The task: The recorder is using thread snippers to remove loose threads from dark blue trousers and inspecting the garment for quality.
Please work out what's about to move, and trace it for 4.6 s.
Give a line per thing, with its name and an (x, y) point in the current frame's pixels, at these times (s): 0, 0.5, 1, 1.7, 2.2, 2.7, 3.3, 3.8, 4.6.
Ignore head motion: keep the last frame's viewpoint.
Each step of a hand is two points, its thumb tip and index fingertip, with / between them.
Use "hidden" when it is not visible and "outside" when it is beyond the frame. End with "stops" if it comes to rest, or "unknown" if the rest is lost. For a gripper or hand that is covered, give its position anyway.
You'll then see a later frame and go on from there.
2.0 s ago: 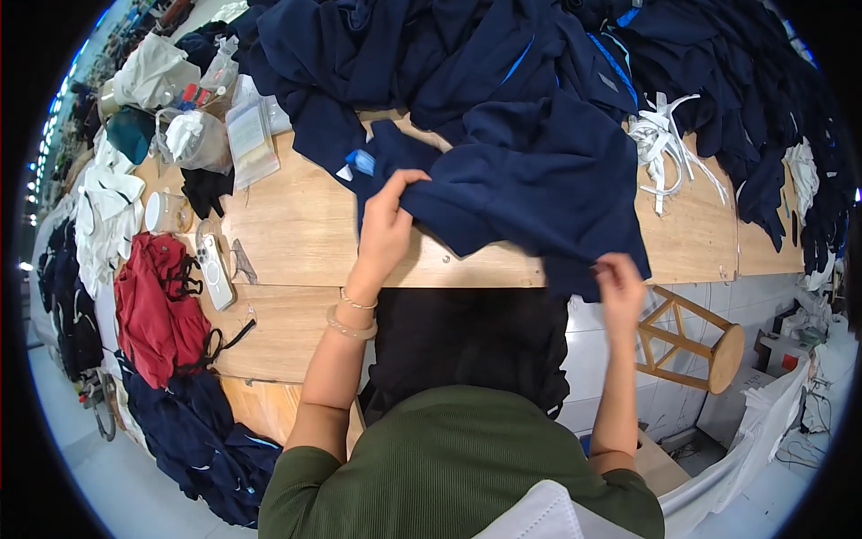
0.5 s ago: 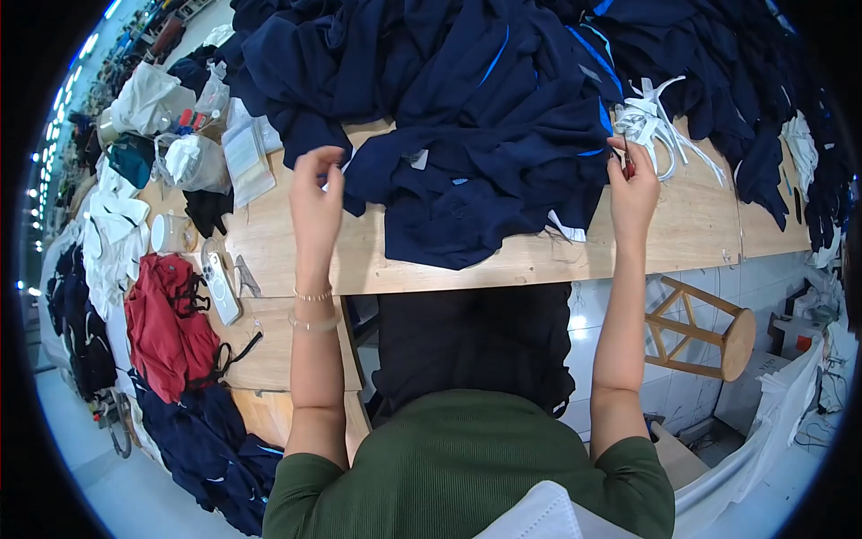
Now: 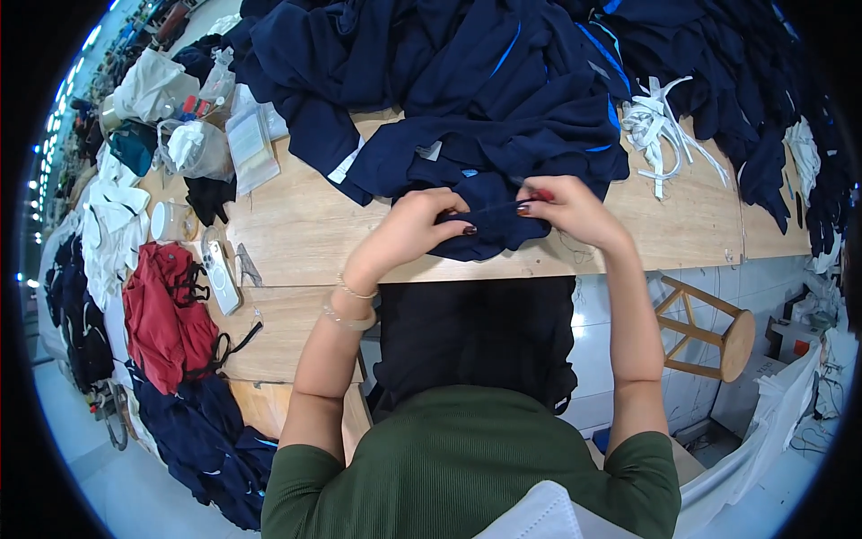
red-handled thread snippers: (541, 197) (543, 138) (531, 127) (568, 189) (549, 188) (551, 189) (538, 210) (694, 178) (543, 200)
left hand: (461, 233)/(461, 214) (468, 231)/(475, 219) (490, 239)/(494, 230) (495, 194)/(498, 177) (498, 201)/(503, 186) (498, 204)/(504, 187) (506, 229)/(509, 188) (502, 231)/(504, 202) (505, 229)/(507, 211)
right hand: (525, 214)/(527, 209) (511, 152)/(520, 156) (495, 136)/(500, 140) (557, 199)/(571, 180) (537, 198)/(552, 180) (541, 197)/(553, 181) (519, 205)/(517, 181) (668, 164)/(662, 153) (527, 214)/(549, 194)

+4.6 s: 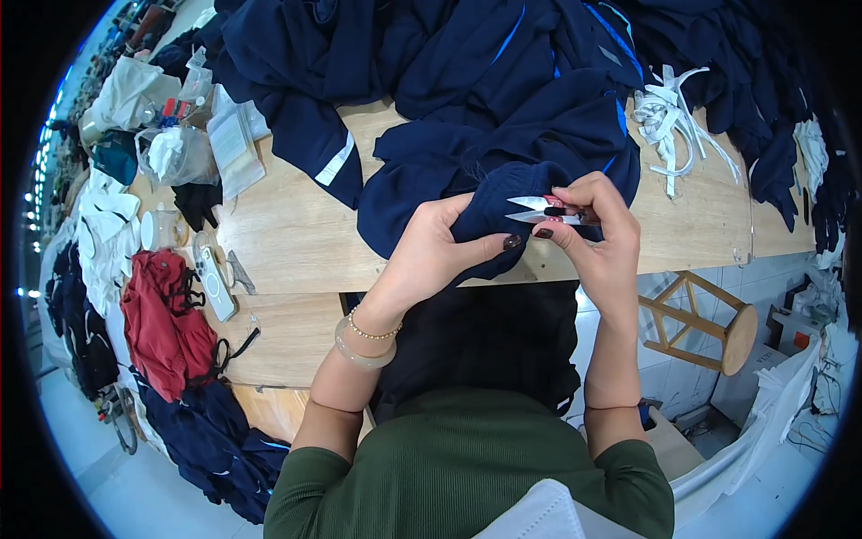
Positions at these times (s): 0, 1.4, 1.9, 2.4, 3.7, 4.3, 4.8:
red-handled thread snippers: (552, 212) (575, 218) (556, 199) (554, 181) (539, 209) (564, 199) (607, 194)
left hand: (509, 241)/(512, 219) (497, 227)/(488, 212) (477, 216)/(476, 177) (497, 204)/(496, 200) (493, 178)/(497, 180) (476, 188)/(466, 186) unknown
right hand: (535, 227)/(559, 203) (545, 204)/(546, 167) (512, 208)/(512, 209) (538, 191)/(538, 185) (531, 217)/(559, 215) (555, 206)/(578, 208) (602, 196)/(614, 205)

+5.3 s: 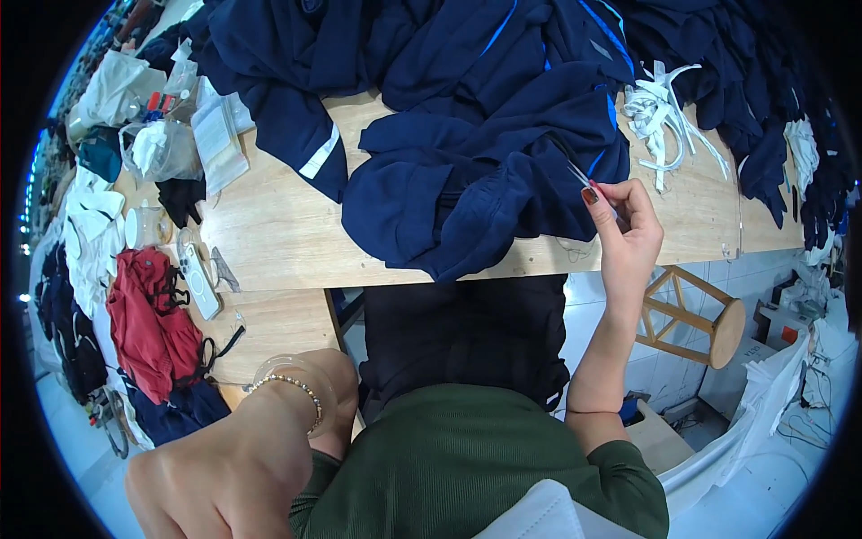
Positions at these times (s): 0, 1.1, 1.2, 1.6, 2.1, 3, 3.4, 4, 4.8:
red-handled thread snippers: (594, 189) (592, 186) (594, 186) (594, 188) (595, 187) (596, 189) (593, 190) (529, 138) (547, 198)
right hand: (591, 190)/(600, 198) (588, 187)/(597, 196) (590, 188)/(599, 197) (591, 190)/(598, 197) (592, 191)/(599, 198) (592, 192)/(598, 198) (590, 192)/(597, 199) (516, 151)/(499, 156) (520, 191)/(512, 180)

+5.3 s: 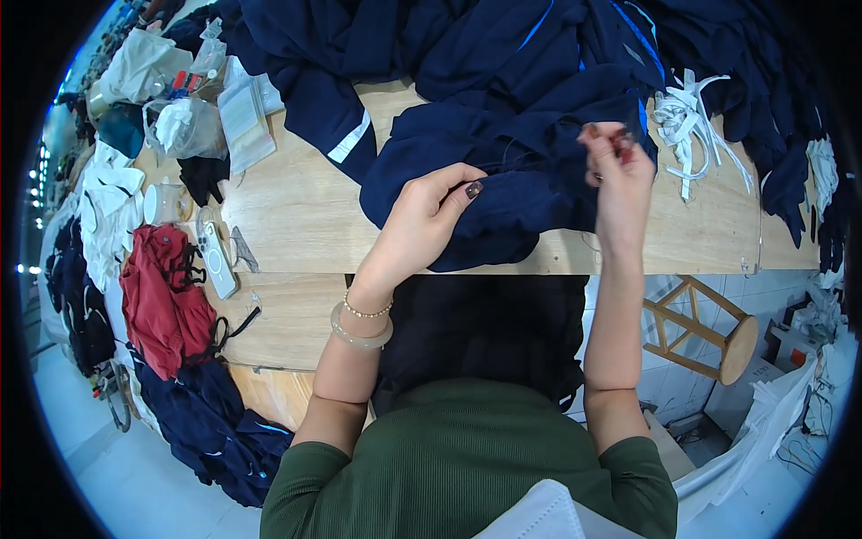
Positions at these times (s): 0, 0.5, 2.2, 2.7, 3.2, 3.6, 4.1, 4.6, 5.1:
red-handled thread snippers: (620, 146) (537, 219) (569, 193) (548, 189) (545, 188) (544, 187) (548, 189) (535, 189) (526, 191)
left hand: (475, 188)/(481, 187) (481, 193)/(488, 193) (473, 175)/(494, 171) (479, 174)/(503, 162) (482, 174)/(504, 165) (482, 174)/(506, 166) (482, 176)/(506, 167) (485, 180)/(508, 159) (476, 204)/(493, 152)
right hand: (592, 130)/(584, 138) (542, 211)/(547, 209) (565, 204)/(571, 186) (541, 195)/(548, 175) (539, 194)/(546, 176) (538, 195)/(547, 177) (537, 198)/(547, 181) (530, 195)/(540, 179) (506, 189)/(511, 175)

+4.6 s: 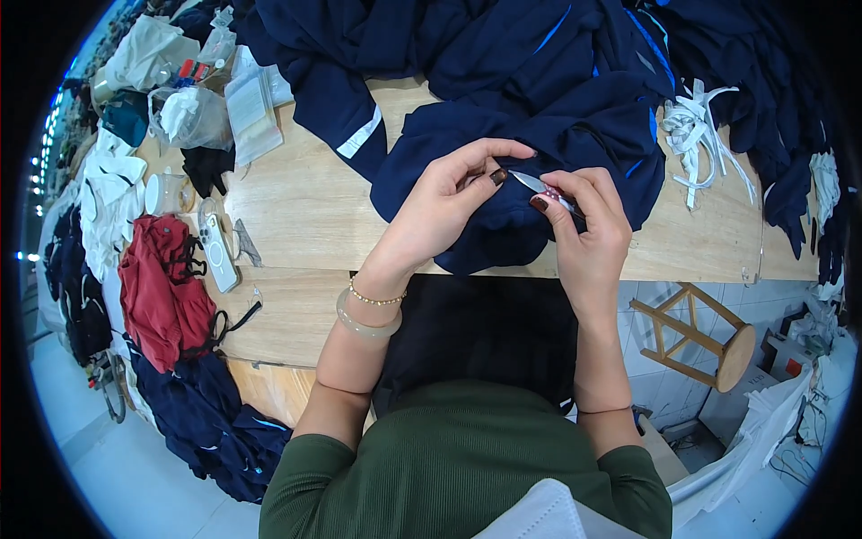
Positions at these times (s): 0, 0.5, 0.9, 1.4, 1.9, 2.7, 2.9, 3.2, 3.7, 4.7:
red-handled thread snippers: (550, 193) (540, 194) (645, 140) (572, 162) (538, 161) (570, 151) (542, 180) (547, 173) (553, 172) (606, 170)
left hand: (501, 181)/(524, 161) (490, 205)/(510, 153) (497, 211)/(500, 152) (500, 204)/(487, 171) (504, 192)/(504, 162) (505, 189)/(488, 163) (503, 188)/(490, 165) (499, 188)/(490, 167) (503, 192)/(500, 167) (507, 200)/(512, 169)
right hand: (545, 198)/(555, 183) (521, 191)/(526, 177) (618, 137)/(611, 129) (549, 168)/(547, 155) (535, 170)/(535, 161) (539, 172)/(543, 158) (524, 197)/(535, 178) (525, 187)/(525, 160) (537, 183)/(532, 171) (599, 195)/(580, 196)

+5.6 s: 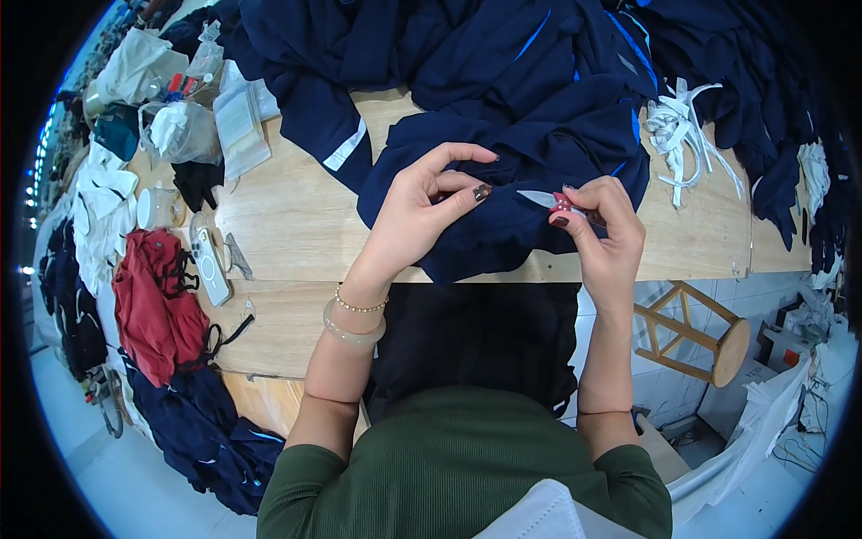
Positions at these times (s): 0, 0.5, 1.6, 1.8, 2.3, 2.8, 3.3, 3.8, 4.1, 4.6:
red-handled thread snippers: (560, 205) (538, 200) (527, 221) (528, 216) (527, 211) (592, 229) (612, 221) (601, 218) (605, 219) (609, 222)
left hand: (482, 195)/(489, 162) (481, 189)/(486, 156) (480, 228)/(496, 212) (480, 228)/(494, 213) (474, 221)/(486, 220) (401, 154)/(415, 185) (399, 163)/(409, 208) (423, 202)/(420, 191) (423, 197)/(422, 177) (430, 202)/(429, 186)
right hand: (552, 213)/(573, 205) (531, 213)/(554, 201) (535, 233)/(500, 216) (538, 228)/(501, 217) (532, 225)/(497, 217) (537, 221)/(562, 204) (616, 196)/(598, 231) (607, 194)/(588, 231) (610, 193)/(592, 227) (605, 202)/(589, 228)

